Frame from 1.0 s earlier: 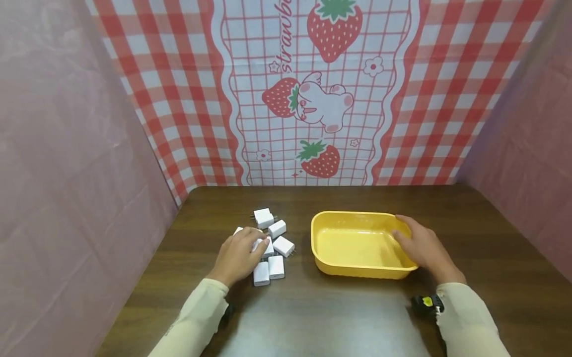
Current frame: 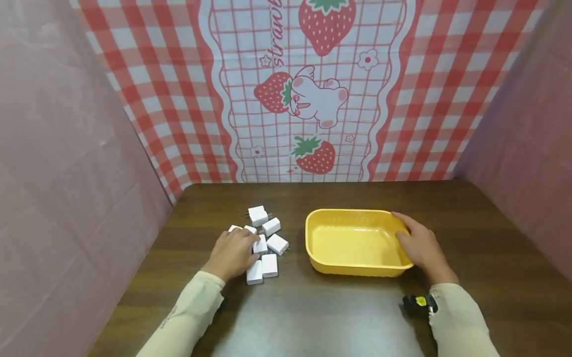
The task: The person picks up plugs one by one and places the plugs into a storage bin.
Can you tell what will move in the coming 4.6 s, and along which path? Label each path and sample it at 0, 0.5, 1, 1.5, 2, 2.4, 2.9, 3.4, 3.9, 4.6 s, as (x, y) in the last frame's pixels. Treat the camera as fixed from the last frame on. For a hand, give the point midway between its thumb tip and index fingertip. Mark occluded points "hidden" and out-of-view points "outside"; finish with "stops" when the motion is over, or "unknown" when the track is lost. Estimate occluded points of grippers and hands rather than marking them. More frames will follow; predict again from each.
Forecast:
white plug: (260, 244) (261, 245) (262, 245) (260, 238) (270, 226) (286, 224) (312, 221) (339, 227) (353, 234) (369, 243)
left hand: (265, 246) (268, 244) (264, 250) (266, 239) (275, 227) (289, 225) (317, 222) (342, 229) (356, 238) (370, 248)

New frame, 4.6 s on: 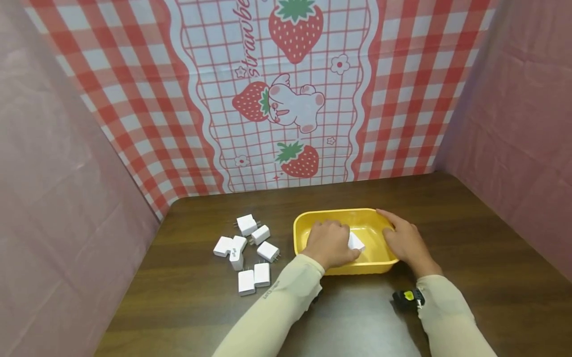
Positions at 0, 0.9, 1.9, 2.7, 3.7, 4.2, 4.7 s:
white plug: (355, 241) (369, 252) (366, 256) stops
left hand: (355, 246) (369, 252) (354, 241) (292, 227) (245, 247) (239, 256) (239, 251)

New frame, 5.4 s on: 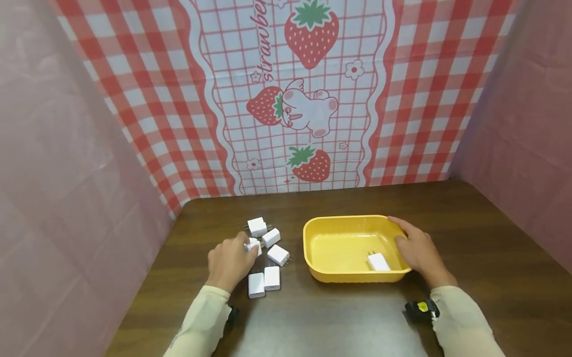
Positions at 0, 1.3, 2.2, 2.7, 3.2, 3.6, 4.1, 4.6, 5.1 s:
white plug: (253, 248) (267, 236) (297, 222) (332, 229) (346, 239) (355, 242) (362, 249) (359, 254) (359, 254)
left hand: (259, 244) (273, 234) (304, 222) (335, 231) (349, 244) (358, 248) (364, 251) (354, 242) (333, 227)

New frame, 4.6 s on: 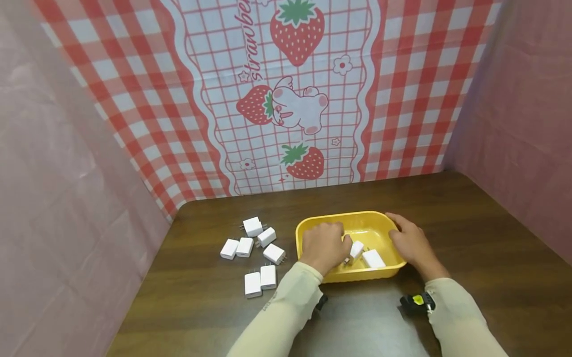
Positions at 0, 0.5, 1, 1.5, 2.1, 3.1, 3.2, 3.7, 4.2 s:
left hand: (347, 239) (325, 224) (296, 223) (263, 232) (236, 239) stops

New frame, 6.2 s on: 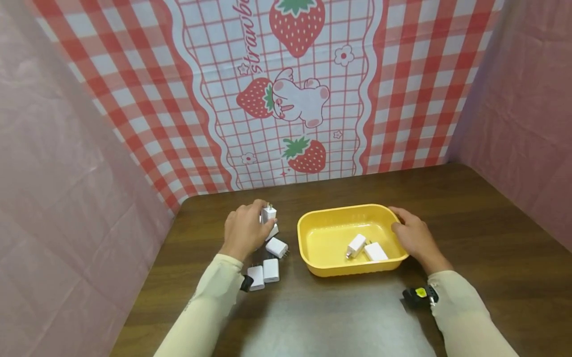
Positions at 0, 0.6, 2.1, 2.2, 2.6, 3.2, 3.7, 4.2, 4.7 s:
white plug: (269, 214) (291, 219) (338, 242) (339, 243) (341, 253) (335, 252) stops
left hand: (276, 213) (298, 216) (343, 240) (344, 240) (346, 240) (335, 228) (296, 217) (265, 227) (256, 234)

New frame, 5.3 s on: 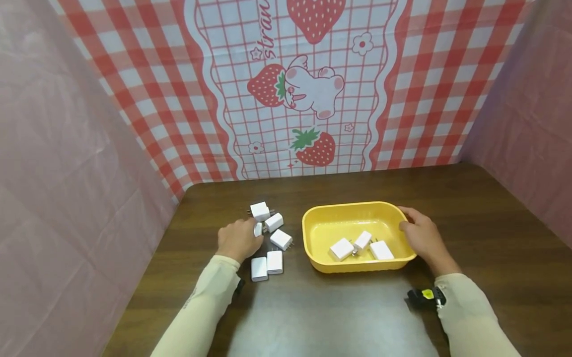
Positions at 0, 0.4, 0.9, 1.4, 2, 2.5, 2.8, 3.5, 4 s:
white plug: (258, 229) (259, 229) (257, 231) (258, 231) (258, 227) (270, 218) (282, 215) (321, 219) (339, 229)
left hand: (264, 231) (266, 229) (263, 230) (263, 231) (262, 229) (277, 219) (290, 214) (327, 218) (344, 231)

